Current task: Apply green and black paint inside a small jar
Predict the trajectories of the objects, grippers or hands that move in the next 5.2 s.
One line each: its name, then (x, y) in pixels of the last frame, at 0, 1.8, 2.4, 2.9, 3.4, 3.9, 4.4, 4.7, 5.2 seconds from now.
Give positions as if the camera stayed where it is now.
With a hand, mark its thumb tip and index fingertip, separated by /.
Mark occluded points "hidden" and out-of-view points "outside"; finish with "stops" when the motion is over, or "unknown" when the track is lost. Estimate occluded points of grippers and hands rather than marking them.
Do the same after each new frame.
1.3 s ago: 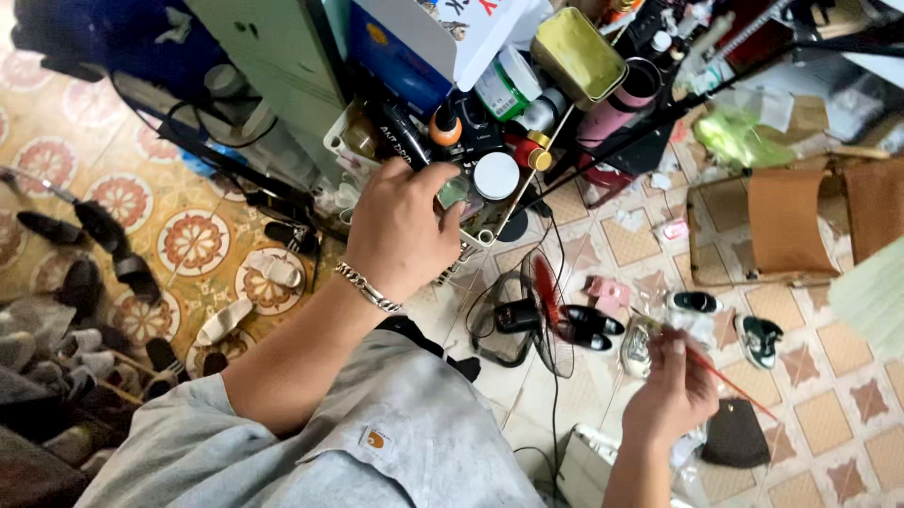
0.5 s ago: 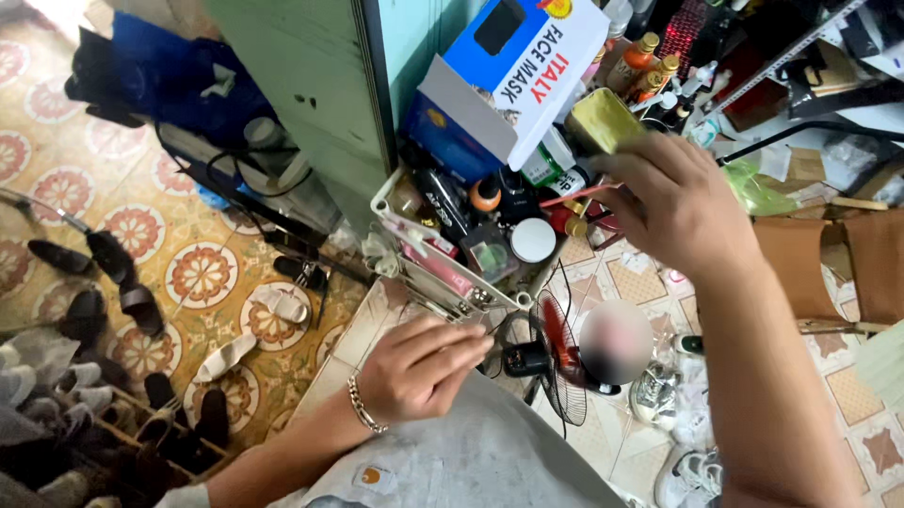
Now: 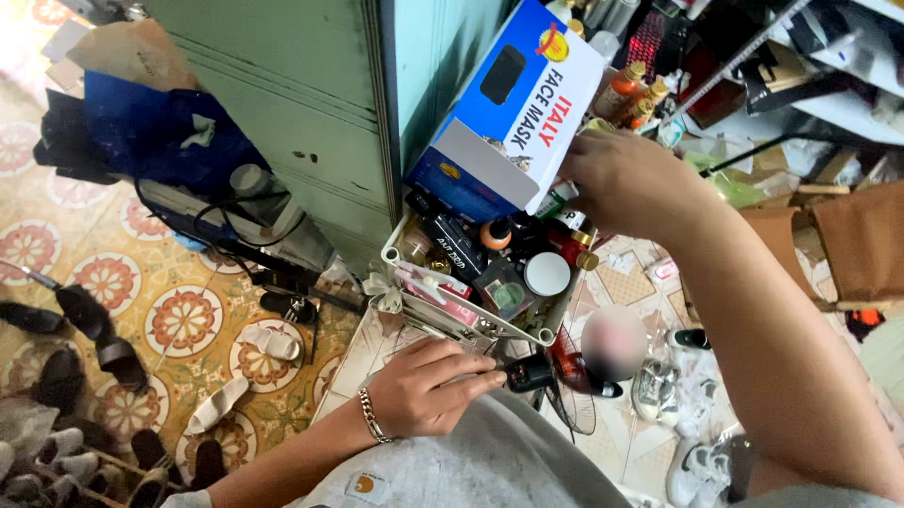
red-handled paintbrush: hidden hidden hidden hidden (568, 495) (592, 174) (767, 381) (738, 474) (731, 478)
green paint jar: (555, 202) (693, 432) (680, 432) (656, 466) (546, 445) (498, 397) (545, 369) (596, 365) (621, 366)
white paint jar lid: hidden (706, 441) (693, 439) (658, 449) (568, 438) (570, 180) (568, 188) stops
blue and white face mask box: (506, 113) (526, 53) (538, 87) (512, 113) (512, 113) hidden hidden hidden hidden
left hand: (473, 381)/(504, 375) (583, 60)/(518, 39) (601, 139)/(506, 37) (671, 495)/(660, 425) (522, 385)/(552, 422) (464, 360)/(519, 380) (506, 347)/(555, 338) (561, 330)/(608, 341) (592, 322)/(637, 346)
right hand: (575, 202)/(541, 169) (690, 454)/(711, 419) (678, 455)/(702, 420) (648, 487)/(676, 436) (584, 471)/(571, 430) (555, 204)/(591, 158) (824, 387)/(790, 375) (703, 443)/(725, 452) (701, 433)/(710, 446)

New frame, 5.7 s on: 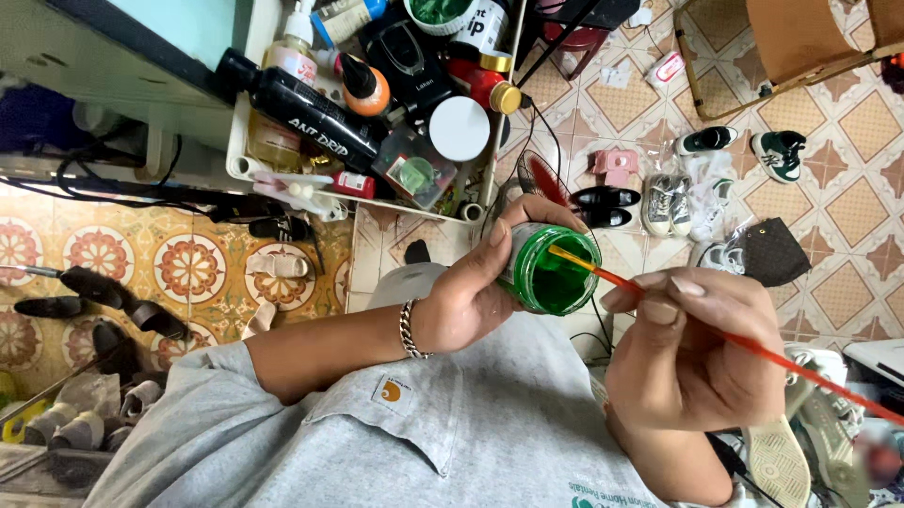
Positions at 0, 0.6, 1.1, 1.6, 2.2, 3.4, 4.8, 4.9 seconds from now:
red-handled paintbrush: (720, 332) (770, 398) (801, 437) (810, 431) (785, 422) (788, 443) (683, 300) (686, 298)
green paint jar: (552, 268) (601, 303) (626, 331) (620, 349) (618, 351) (591, 315) (578, 324) (574, 322)
left hand: (507, 225)/(570, 229) (556, 265)/(612, 264) (578, 291)/(638, 291) (582, 307)/(640, 311) (578, 306)/(639, 312) (545, 289)/(599, 279) (527, 300)/(582, 285) (523, 298)/(578, 282)
right hand: (672, 297)/(690, 300) (703, 353)/(711, 351) (757, 382)/(757, 389) (744, 390)/(738, 384) (713, 385)/(715, 384) (735, 400)/(742, 405) (681, 293)/(682, 289) (693, 293)/(691, 289)

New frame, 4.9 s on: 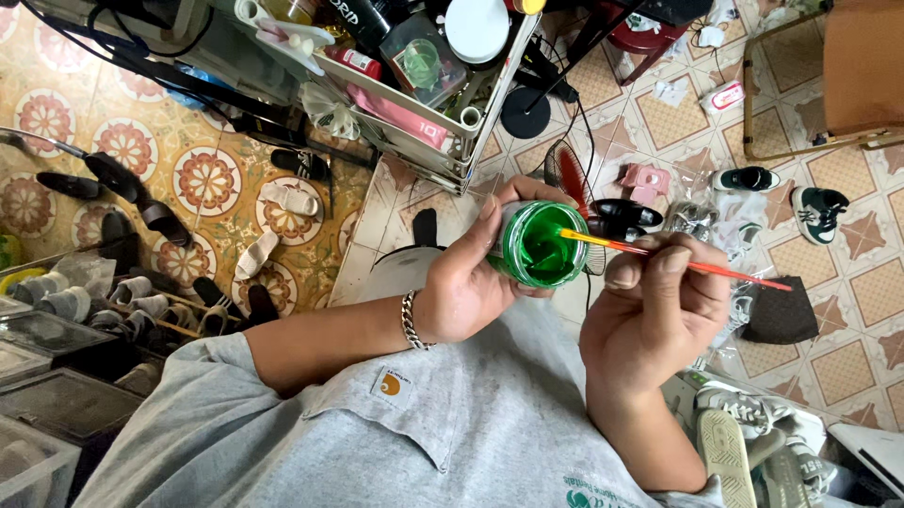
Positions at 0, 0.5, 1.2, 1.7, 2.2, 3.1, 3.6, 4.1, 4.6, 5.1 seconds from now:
red-handled paintbrush: (667, 260) (663, 284) (653, 238) (702, 207) (720, 209) (704, 174) (696, 139) (692, 215) (595, 216) (588, 209)
small clear jar: (420, 62) (420, 62) (420, 62) (420, 62) (420, 62) (420, 62) (427, 44) (508, 91) (501, 97) (499, 99)
green paint jar: (542, 244) (534, 245) (520, 228) (400, 173) outside outside stops
left hand: (495, 202)/(558, 208) (485, 203)/(551, 210) (470, 203)/(530, 190) (425, 225)/(378, 102) outside (462, 109)/(432, 37) (449, 69)/outside (522, 135)/(519, 26) (506, 136)/(519, 39) (500, 134)/(522, 50)
right hand: (675, 255)/(674, 251) (632, 261)/(645, 265) (662, 233)/(663, 224) (724, 206)/(720, 196) (735, 207)/(736, 194) (714, 175)/(733, 164) (701, 141)/(720, 139) (671, 190)/(707, 226) (553, 163)/(577, 198) (552, 162)/(565, 192)

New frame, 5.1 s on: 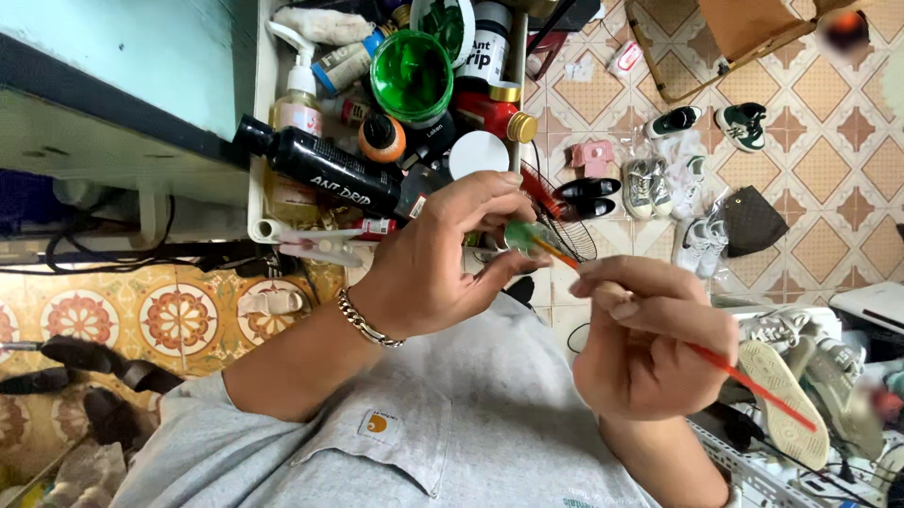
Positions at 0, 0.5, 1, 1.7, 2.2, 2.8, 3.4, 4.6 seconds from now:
red-handled paintbrush: (667, 329) (690, 289) (696, 271) (675, 277) (673, 282) (683, 275) (682, 270) (688, 265)
left hand: (535, 262)/(524, 182) (539, 250)/(512, 161) (543, 245)/(505, 155) (538, 238)/(507, 153) (540, 236)/(528, 200) (533, 238)/(516, 173) (540, 239)/(516, 171) (538, 235)/(516, 197)
right hand: (610, 291)/(635, 316) (621, 262)/(645, 283) (620, 243)/(651, 266) (612, 246)/(642, 270) (606, 250)/(638, 271) (603, 244)/(634, 267) (613, 241)/(641, 266) (603, 233)/(635, 260)

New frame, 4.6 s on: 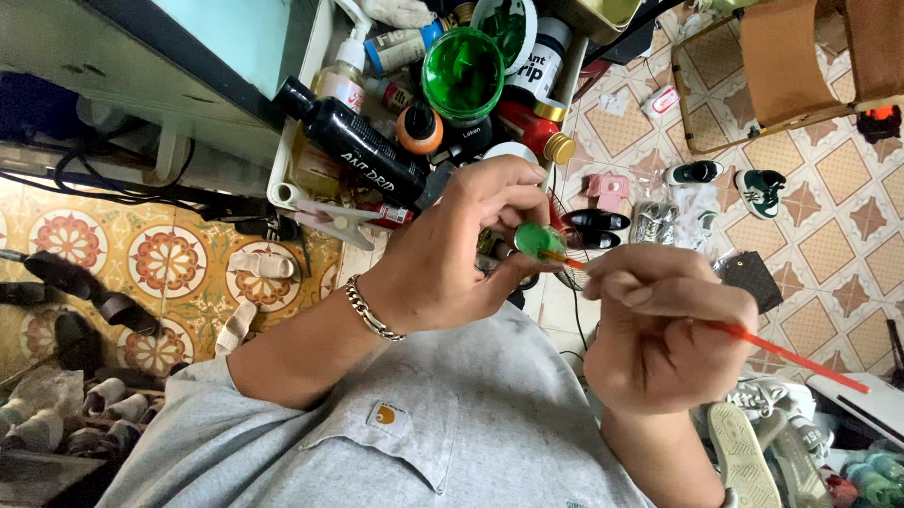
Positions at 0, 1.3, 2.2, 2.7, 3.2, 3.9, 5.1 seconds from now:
red-handled paintbrush: (702, 320) (694, 326) (685, 321) (695, 317) (684, 327) (709, 318) (683, 337)
left hand: (557, 258)/(542, 217) (560, 266)/(542, 223) (560, 262)/(546, 212) (551, 259)/(546, 202) (547, 260)/(544, 186) (563, 264)/(544, 215) (554, 260)/(548, 219)
right hand: (623, 271)/(650, 304) (619, 263)/(636, 312) (626, 279)/(621, 287) (633, 274)/(640, 283) (620, 280)/(629, 285) (653, 289)/(670, 280) (613, 285)/(623, 313)

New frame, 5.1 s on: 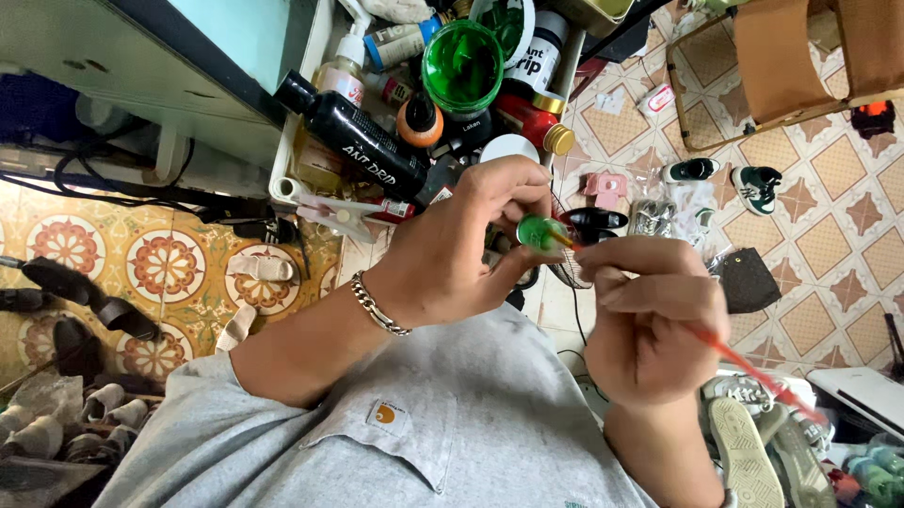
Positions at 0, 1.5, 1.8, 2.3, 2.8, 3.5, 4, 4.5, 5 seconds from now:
red-handled paintbrush: (684, 323) (692, 310) (689, 311) (684, 309) (681, 314) (686, 316) (689, 319) (720, 284) (716, 292)
left hand: (555, 249)/(548, 210) (550, 251)/(546, 192) (552, 252)/(543, 190) (541, 247)/(540, 172) (544, 251)/(543, 176) (538, 251)/(538, 176) (539, 253)/(537, 179) (542, 253)/(539, 177) (548, 258)/(534, 173)
right hand: (613, 274)/(624, 301) (611, 271)/(630, 296) (613, 267)/(627, 296) (611, 266)/(623, 293) (608, 269)/(617, 298) (609, 276)/(625, 299) (614, 270)/(635, 296) (666, 253)/(707, 283) (684, 266)/(729, 294)

